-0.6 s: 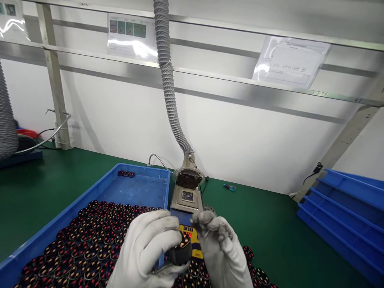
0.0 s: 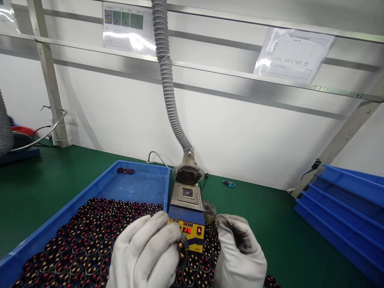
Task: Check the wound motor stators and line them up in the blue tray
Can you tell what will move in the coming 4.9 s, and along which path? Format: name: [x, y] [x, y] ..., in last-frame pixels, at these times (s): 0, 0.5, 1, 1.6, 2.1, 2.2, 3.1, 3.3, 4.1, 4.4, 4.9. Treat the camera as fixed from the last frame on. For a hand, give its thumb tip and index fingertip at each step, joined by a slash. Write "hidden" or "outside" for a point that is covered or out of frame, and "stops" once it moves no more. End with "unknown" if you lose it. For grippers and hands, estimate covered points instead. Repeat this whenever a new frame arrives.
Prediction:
black stator with copper windings: [182, 250] [186, 272] [182, 246] [180, 228] [175, 228] [173, 233] [169, 233] [174, 233] [173, 236] [174, 239] [175, 236]
left hand: [167, 246]/[177, 245] [178, 274]/[182, 262] [169, 244]/[176, 241] [175, 238]/[183, 227] [167, 233]/[177, 227] [156, 227]/[169, 230] [166, 231]/[171, 218] [157, 219]/[163, 220] [156, 225]/[162, 218] [156, 240]/[166, 238] [159, 236]/[171, 239]
right hand: [212, 222]/[214, 227] outside/[195, 271] [224, 220]/[222, 215] [180, 231]/[178, 214] [176, 230]/[173, 216] [179, 231]/[173, 216] [177, 232]/[173, 218] [181, 228]/[173, 216] [184, 231]/[172, 225] [183, 240]/[177, 222] [184, 235]/[176, 217]

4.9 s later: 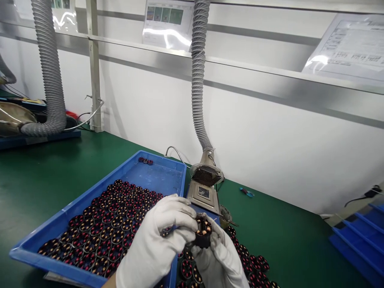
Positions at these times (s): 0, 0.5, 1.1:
black stator with copper windings: [202, 232] [194, 233] [195, 234]
left hand: [187, 228]/[200, 234] [197, 216]/[201, 211] [188, 219]/[187, 203]
right hand: [212, 234]/[201, 214] [192, 233]/[197, 229] [188, 234]/[203, 235]

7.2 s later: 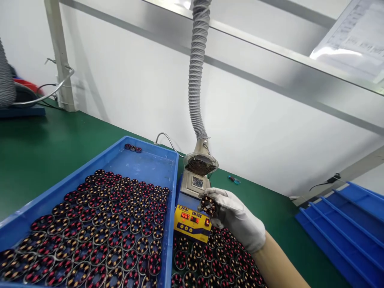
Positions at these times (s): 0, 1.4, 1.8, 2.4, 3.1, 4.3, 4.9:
black stator with copper windings: [209, 206] [144, 151] stops
black stator with red windings: hidden hidden hidden hidden [216, 251] [221, 241] [233, 258]
right hand: [212, 196]/[204, 193] [137, 157]/[140, 154] [135, 163]/[137, 161] outside/[335, 282] [276, 242]/[263, 226] [236, 233]/[218, 215] [283, 255]/[264, 239]

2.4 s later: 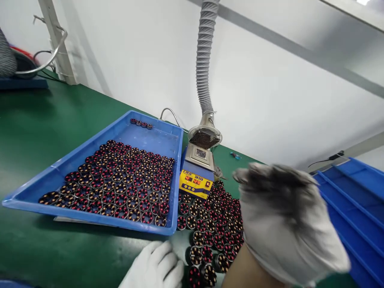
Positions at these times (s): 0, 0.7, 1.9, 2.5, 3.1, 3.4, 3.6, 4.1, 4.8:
black stator with red windings: hidden [216, 194] [221, 180] [230, 188] [226, 183] [224, 177] [217, 181] stops
left hand: [179, 267]/[178, 262] [206, 195]/[213, 195] [223, 181]/[219, 170] [234, 196]/[226, 180] [223, 184]/[222, 174] [220, 183]/[231, 171] [203, 166]/[213, 173] [207, 171]/[219, 177] [208, 191]/[228, 166]
right hand: [306, 188]/[306, 179] [267, 180]/[258, 172] [234, 175]/[219, 165] [271, 185]/[257, 179] [247, 184]/[232, 168] [223, 176]/[214, 164] [222, 179]/[210, 167] [222, 180]/[210, 169] [233, 176]/[216, 168]

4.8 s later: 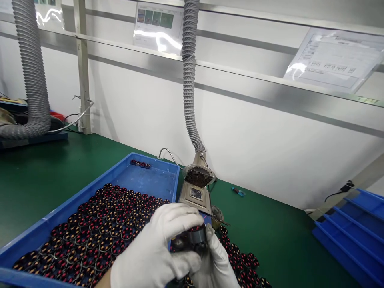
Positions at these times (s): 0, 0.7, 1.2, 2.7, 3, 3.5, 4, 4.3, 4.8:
black stator with red windings: [195, 236] [188, 234] [187, 230] [192, 233] [194, 237] [195, 230] [188, 234] [191, 235] [187, 237]
left hand: [187, 246]/[201, 216] [184, 224]/[189, 231] [176, 223]/[185, 227] [179, 227]/[186, 218] [175, 234]/[186, 233] [179, 231]/[189, 235] [183, 214]/[187, 215] [186, 227]/[184, 218] [189, 217]/[186, 208]
right hand: [209, 227]/[196, 216] [194, 229]/[186, 219] [192, 227]/[189, 215] [205, 226]/[190, 217] [200, 236]/[192, 219] [193, 232]/[198, 216] [183, 233]/[197, 238] [185, 235]/[202, 237] [179, 239]/[197, 238]

